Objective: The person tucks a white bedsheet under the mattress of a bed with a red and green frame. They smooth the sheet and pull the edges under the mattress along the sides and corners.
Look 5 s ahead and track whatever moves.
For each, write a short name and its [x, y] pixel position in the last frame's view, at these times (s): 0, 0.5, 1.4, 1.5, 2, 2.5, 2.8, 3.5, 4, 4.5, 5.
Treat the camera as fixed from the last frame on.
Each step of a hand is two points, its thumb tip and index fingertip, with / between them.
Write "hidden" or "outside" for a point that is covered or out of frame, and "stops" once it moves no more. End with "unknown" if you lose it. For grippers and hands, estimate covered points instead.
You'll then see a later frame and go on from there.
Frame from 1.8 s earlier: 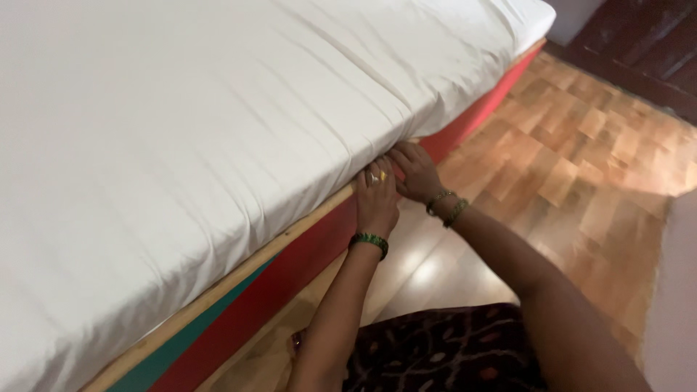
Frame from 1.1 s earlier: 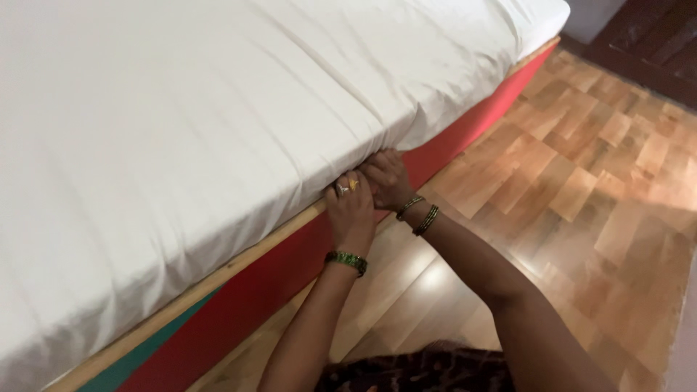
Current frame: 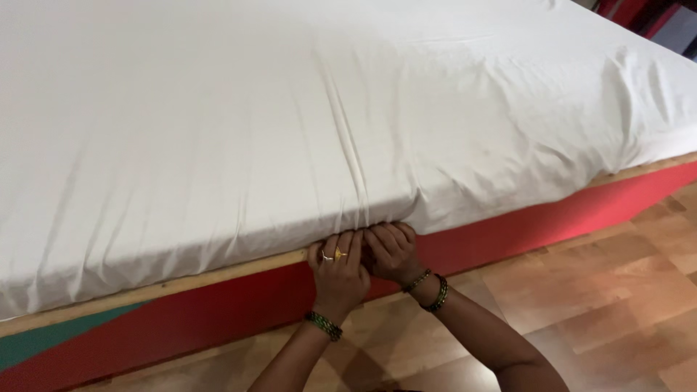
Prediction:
white bedsheet: [300, 109] [303, 114] [298, 117] [300, 114] [297, 111] [302, 114] [307, 112] [312, 119] [316, 109] stops
left hand: [357, 260]/[358, 232] [359, 252]/[359, 229] [372, 263]/[365, 229] [372, 263]/[365, 229] [378, 261]/[374, 229] [389, 259]/[387, 225] [391, 256]/[390, 223] [398, 258]/[396, 224] [404, 261]/[401, 221] [406, 260]/[407, 220] [416, 257]/[417, 219]
right hand: [363, 242]/[366, 229] [361, 241]/[365, 229] [428, 185]/[432, 187] [429, 184]/[432, 186] [423, 180]/[423, 180] [399, 233]/[402, 228] [396, 231]/[398, 219] [399, 235]/[404, 222] [402, 231]/[408, 217] [408, 228]/[412, 220] [419, 228]/[424, 215]

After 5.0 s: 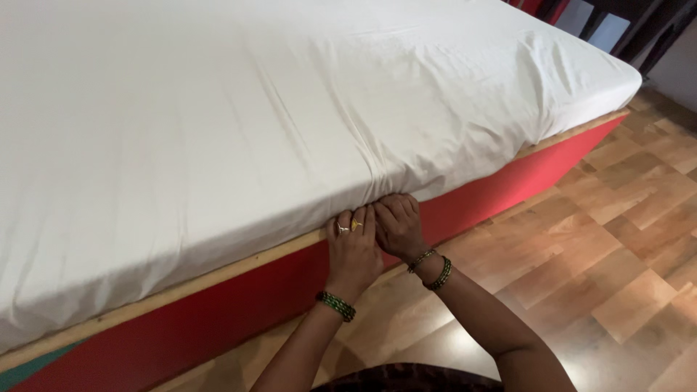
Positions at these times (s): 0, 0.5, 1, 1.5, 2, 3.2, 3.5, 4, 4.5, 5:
white bedsheet: [251, 109] [250, 114] [252, 118] [247, 114] [248, 117] [255, 115] [260, 114] [255, 119] [259, 113] [254, 127]
left hand: [373, 245]/[369, 208] [370, 245]/[370, 203] [366, 252]/[376, 210] [370, 252]/[378, 210] [377, 247]/[377, 208] [392, 238]/[391, 203] [401, 234]/[391, 201] [387, 239]/[391, 203] [401, 228]/[395, 196] [405, 234]/[397, 197]
right hand: [372, 217]/[376, 203] [384, 211]/[383, 206] [421, 148]/[412, 141] [443, 140]/[446, 145] [384, 202]/[384, 200] [390, 213]/[395, 197] [390, 209]/[395, 198] [389, 208]/[395, 196] [397, 211]/[399, 194] [392, 209]/[399, 196]

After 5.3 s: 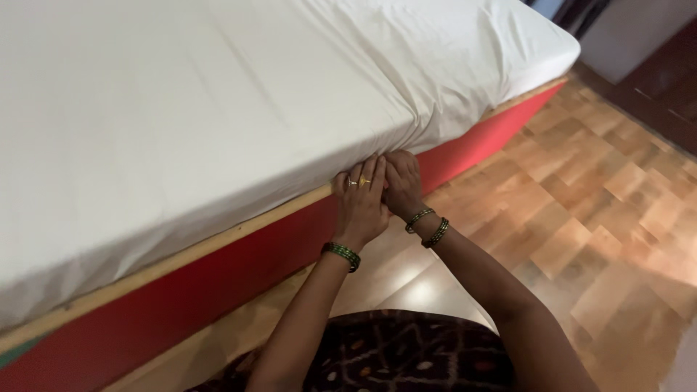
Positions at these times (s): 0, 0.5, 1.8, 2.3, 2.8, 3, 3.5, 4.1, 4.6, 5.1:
white bedsheet: [218, 93] [223, 100] [268, 93] [250, 75] [241, 78] [241, 86] [248, 121] [258, 112] [261, 122] [257, 136]
left hand: [383, 201]/[380, 159] [395, 190]/[386, 151] [392, 218]/[382, 187] [387, 216]/[371, 184] [399, 219]/[382, 188] [410, 216]/[383, 190] [405, 227]/[384, 222] [407, 222]/[386, 196] [427, 221]/[407, 199] [422, 219]/[407, 214]
right hand: [377, 173]/[380, 158] [386, 176]/[392, 158] [378, 193]/[382, 187] [385, 195]/[378, 183] [415, 206]/[393, 182] [408, 217]/[390, 190] [413, 224]/[391, 203] [433, 210]/[416, 179] [433, 211]/[414, 193] [423, 219]/[417, 208]

